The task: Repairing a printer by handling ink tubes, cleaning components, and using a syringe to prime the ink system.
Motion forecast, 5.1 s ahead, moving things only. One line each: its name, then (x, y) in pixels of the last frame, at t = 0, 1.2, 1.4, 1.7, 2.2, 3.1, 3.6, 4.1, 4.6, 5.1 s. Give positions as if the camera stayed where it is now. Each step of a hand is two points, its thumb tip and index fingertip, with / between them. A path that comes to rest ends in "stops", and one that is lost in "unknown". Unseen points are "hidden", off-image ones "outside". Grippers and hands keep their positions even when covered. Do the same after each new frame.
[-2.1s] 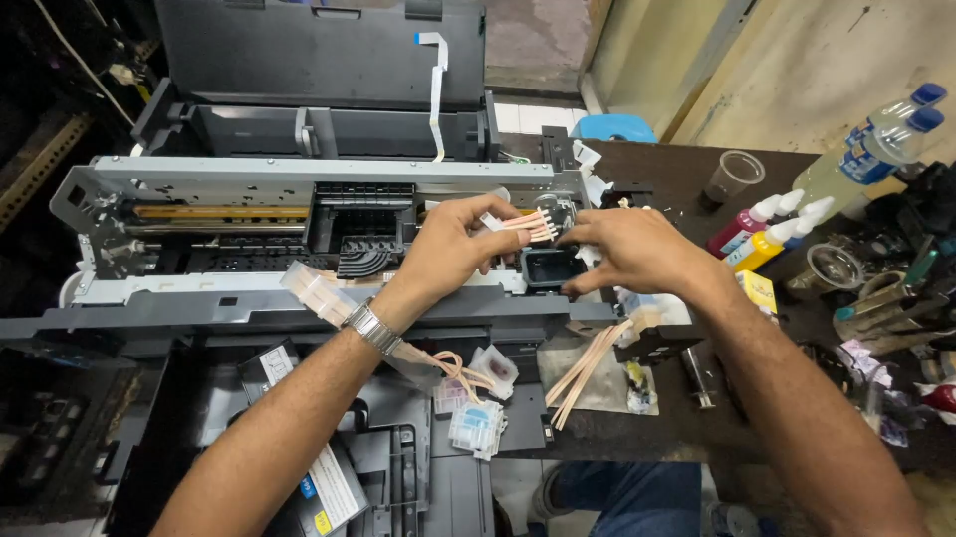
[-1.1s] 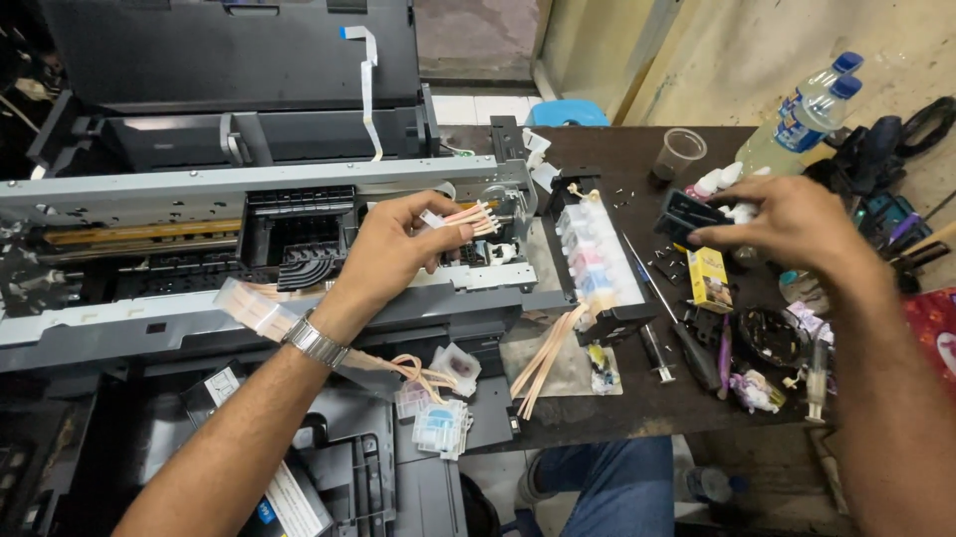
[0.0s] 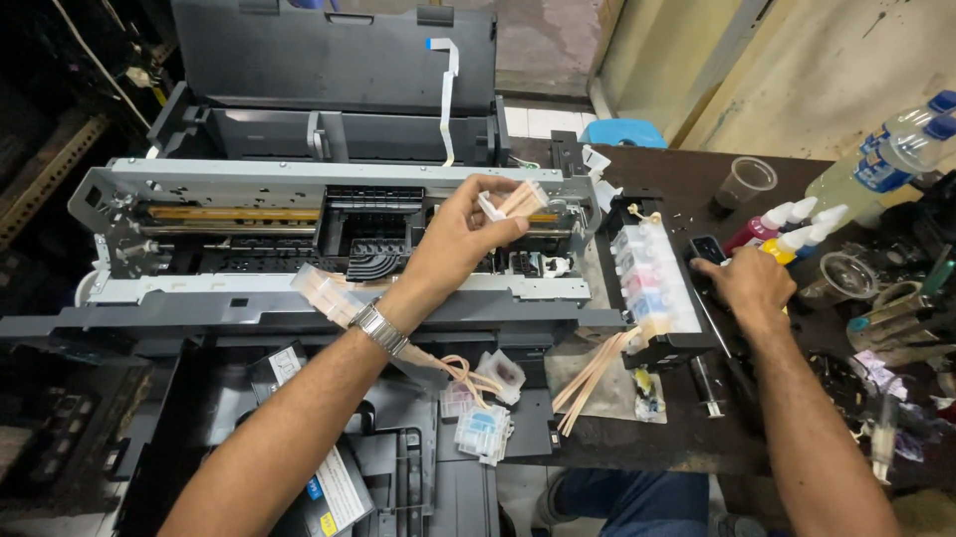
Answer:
peach ink tube bundle: (517, 203) (432, 209) (426, 211) (384, 229) (360, 255) (346, 258) (354, 254) (342, 263) (330, 253) (321, 258)
small black plastic tray: (708, 251) hidden hidden hidden (701, 269) stops
small white tissue wad: hidden (707, 263) (701, 264) (624, 261) (450, 252) (435, 252) (424, 247) (398, 253) (401, 244) hidden
left hand: (525, 225)/(519, 194) (425, 173)/(408, 137) (411, 181)/(396, 152) (354, 220)/(350, 207) (320, 263)/(314, 231) (307, 248)/(319, 243) (307, 250)/(306, 228) (295, 267)/(286, 242) (284, 255)/(291, 233) (274, 258)/(283, 248)
right hand: (692, 261)/(736, 279) (671, 255)/(683, 245) (664, 260)/(674, 247) (588, 269)/(577, 252) (410, 276)/(404, 249) (389, 272)/(392, 271) (383, 270)/(391, 269) (361, 289)/(367, 272) (346, 273)/(357, 264) (349, 258)/(349, 247)

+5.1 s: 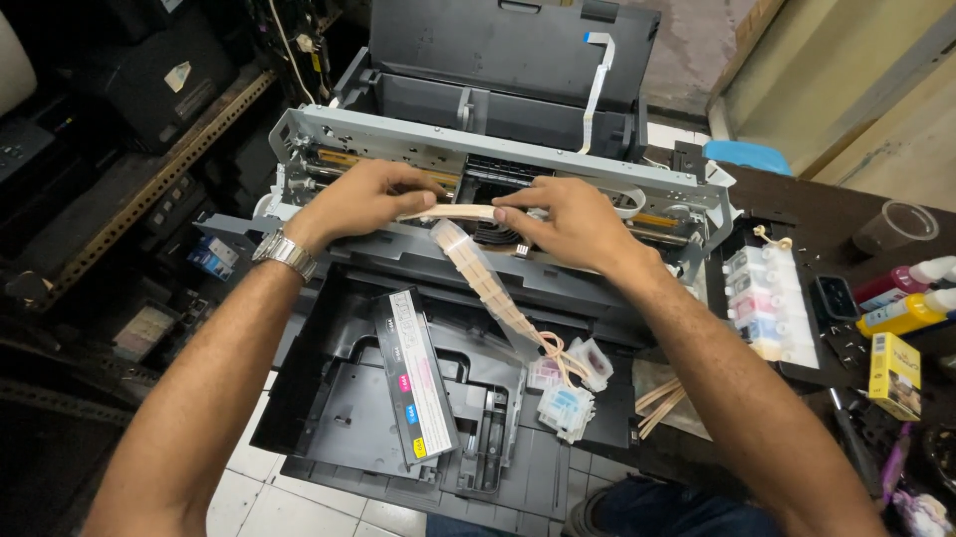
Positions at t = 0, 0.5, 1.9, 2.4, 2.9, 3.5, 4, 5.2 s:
ink-stained syringe: (809, 425) (809, 425) (809, 425) (809, 425) (868, 446) (639, 418) (675, 392) (683, 404)
left hand: (435, 200)/(439, 195) (424, 196)/(430, 203) (575, 471)/(595, 459) unknown
right hand: (499, 211)/(497, 204) (490, 214)/(491, 205) (742, 434)/(766, 418) (839, 463)/(860, 451) (864, 477)/(890, 465) (574, 470)/(602, 415) (591, 421)/(631, 381) (620, 436)/(644, 408)

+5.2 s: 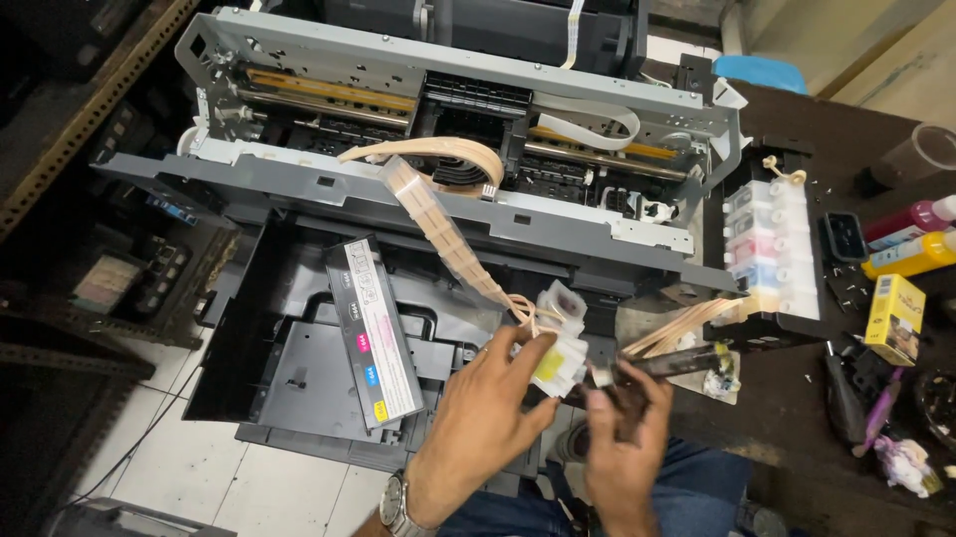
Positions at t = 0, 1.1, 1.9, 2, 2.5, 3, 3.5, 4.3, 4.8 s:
ink-stained syringe: (665, 365) (599, 412) (592, 399) (590, 398) (620, 399) (635, 391) (634, 394) (593, 412) (589, 413)
left hand: (558, 398)/(548, 335) (546, 376)/(534, 315) (546, 374)/(539, 313) (547, 375)/(539, 312) (553, 372)/(546, 311) (555, 374)/(548, 321) (549, 369)/(534, 329) (543, 379)/(544, 335) (538, 379)/(547, 327)
right hand: (594, 399)/(623, 368) (609, 439)/(606, 400) (609, 433)/(604, 395) (608, 434)/(605, 394) (624, 421)/(620, 378) (677, 421)/(675, 390) (672, 427)/(685, 415) (614, 442)/(630, 446) (608, 437)/(626, 449)

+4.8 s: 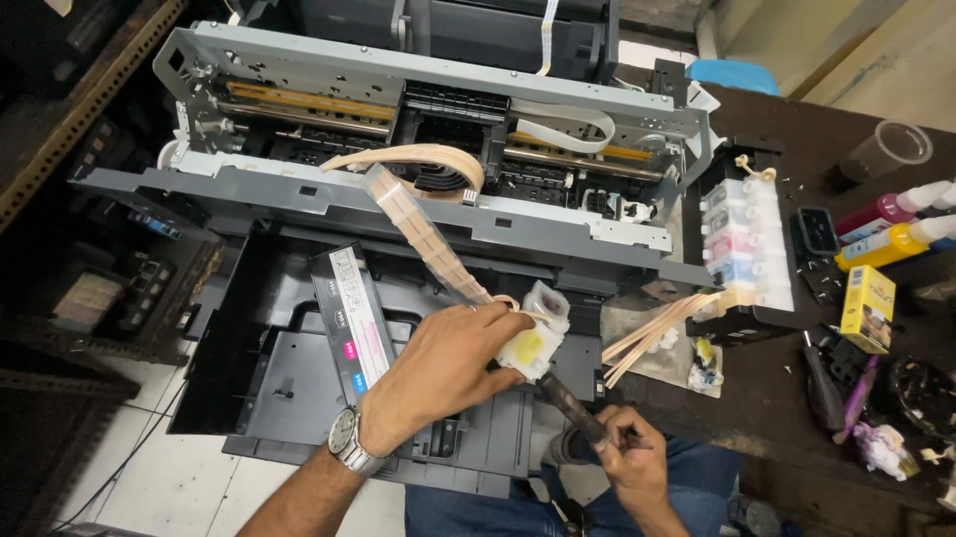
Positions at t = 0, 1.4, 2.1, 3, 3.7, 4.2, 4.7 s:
left hand: (524, 379)/(531, 327) (514, 351)/(517, 311) (509, 351)/(515, 323) (509, 351)/(513, 323) (512, 352)/(518, 327) (514, 349)/(523, 326) (506, 352)/(520, 328)
right hand: (597, 435)/(615, 446) (577, 443)/(595, 458) (574, 441)/(599, 461) (596, 434)/(609, 427) (595, 429)/(600, 457) (590, 428)/(587, 434) (582, 435)/(575, 420)

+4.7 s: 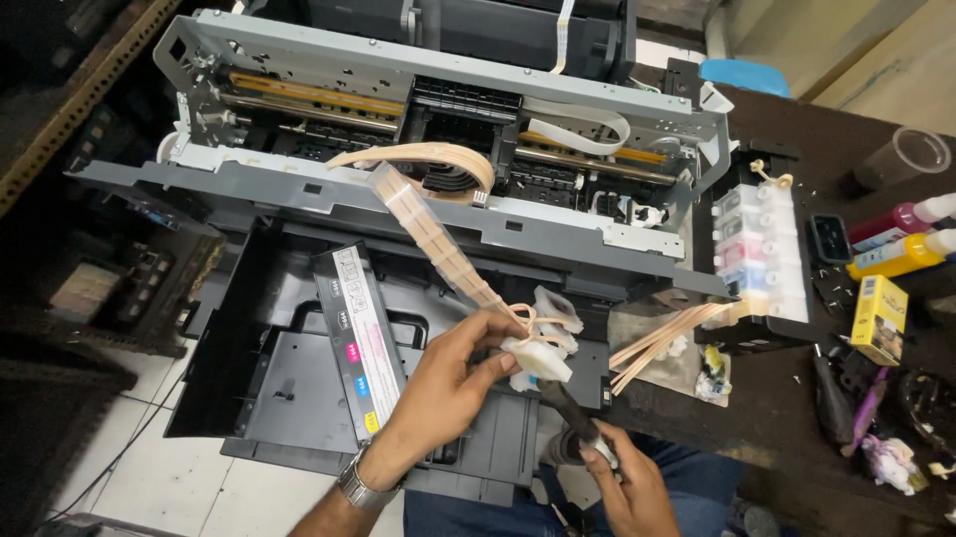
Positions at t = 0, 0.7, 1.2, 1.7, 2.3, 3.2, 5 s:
ink-stained syringe: (575, 418) (581, 417) (582, 414) (593, 419) (648, 425) (663, 410) hidden
left hand: (512, 361)/(527, 336) (514, 360)/(528, 336) (519, 359)/(528, 334) (516, 352)/(520, 324) (536, 367)/(535, 327) stops
right hand: (586, 443)/(579, 427) (600, 442)/(588, 448) (602, 441)/(596, 459) (624, 457)/(616, 421) (624, 427)/(631, 397) (648, 418)/(675, 379) outside

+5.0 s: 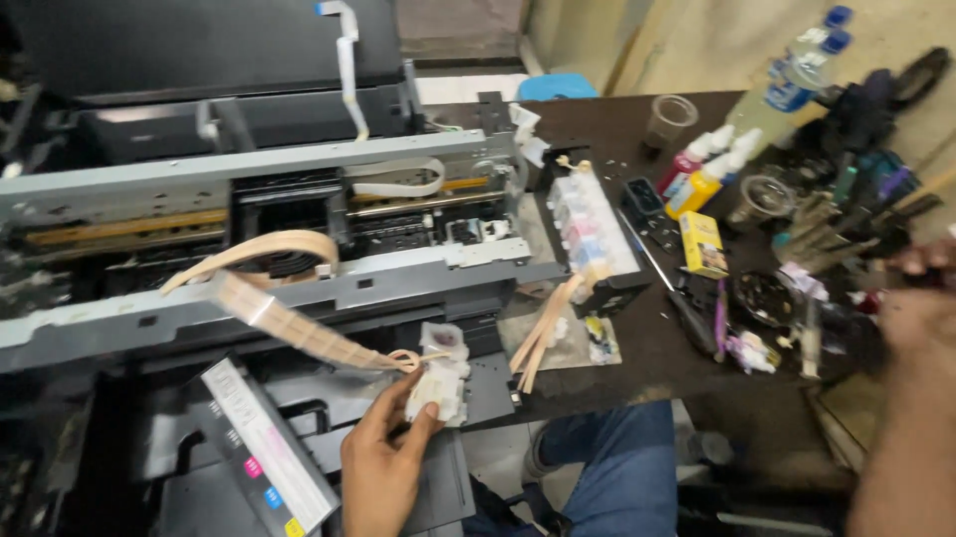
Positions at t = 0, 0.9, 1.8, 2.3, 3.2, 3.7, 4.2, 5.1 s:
ink-stained syringe: hidden (876, 268) (857, 270) (848, 267) (854, 272) (825, 341) (787, 345) (584, 402)
right hand: outside/(945, 262) outside/(889, 260) (922, 242)/(888, 252) (902, 244)/(884, 252) (914, 246)/(898, 246) (857, 329)/(839, 339) (817, 327)/(813, 341) (607, 420)/(609, 389)

